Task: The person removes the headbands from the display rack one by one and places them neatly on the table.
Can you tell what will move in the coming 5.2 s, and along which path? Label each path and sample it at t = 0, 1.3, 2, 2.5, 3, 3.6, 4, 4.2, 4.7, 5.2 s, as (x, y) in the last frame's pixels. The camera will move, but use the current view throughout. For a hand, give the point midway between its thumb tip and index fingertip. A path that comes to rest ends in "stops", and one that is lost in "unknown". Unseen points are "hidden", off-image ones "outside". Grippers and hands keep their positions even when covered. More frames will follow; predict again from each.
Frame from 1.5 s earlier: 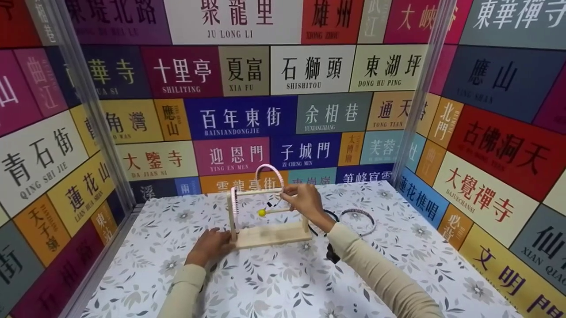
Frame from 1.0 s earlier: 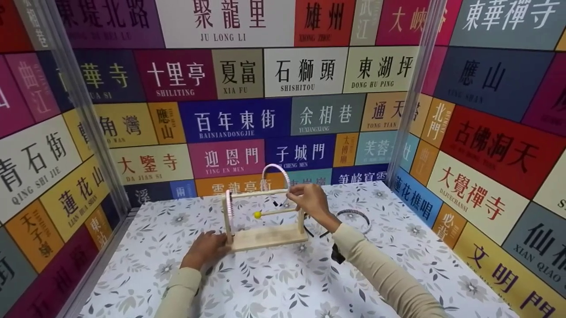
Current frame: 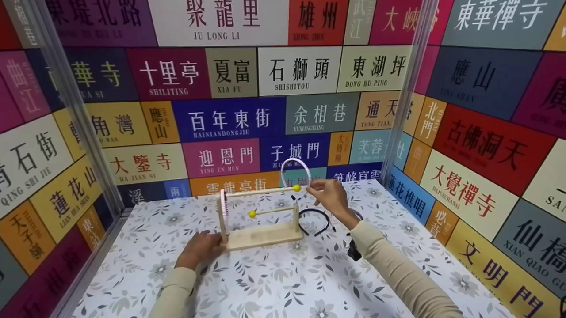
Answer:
pale pink toothed headband with black tips: (296, 175) (320, 211) (317, 239) (318, 246) (317, 253) stops
right hand: (313, 183) (339, 218) (337, 242) (340, 246) (341, 248) (342, 244) (334, 231) (324, 224) (297, 215) (273, 212)

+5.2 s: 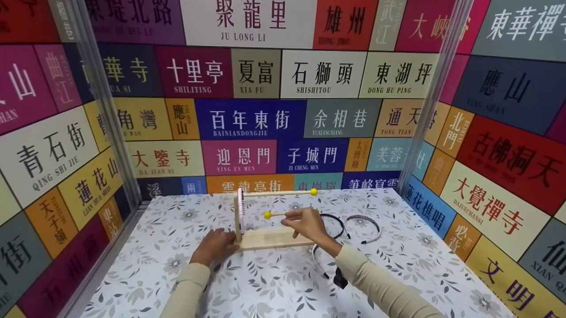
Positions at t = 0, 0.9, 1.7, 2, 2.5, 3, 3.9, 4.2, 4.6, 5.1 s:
pale pink toothed headband with black tips: (241, 208) (241, 208) (241, 208) (241, 208) (242, 206) (245, 201) (265, 187) (278, 183) (296, 180) (308, 179)
right hand: (289, 215) (259, 213) (245, 220) (243, 220) (247, 219) (253, 214) (277, 202) (288, 199) (305, 196) (320, 193)

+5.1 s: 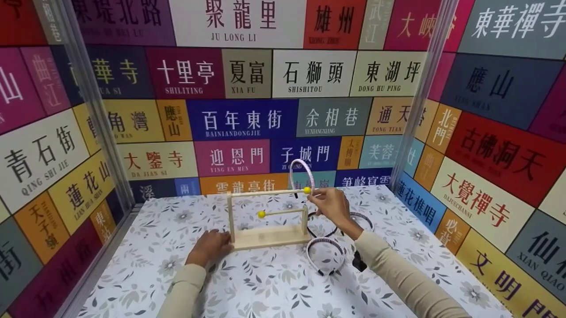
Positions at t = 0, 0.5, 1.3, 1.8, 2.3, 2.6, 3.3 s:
pale pink toothed headband with black tips: (302, 178) (323, 180) (345, 203) (359, 225) (359, 235) (365, 245) (365, 258)
right hand: (313, 191) (335, 194) (360, 215) (375, 235) (377, 244) (382, 251) (388, 261)

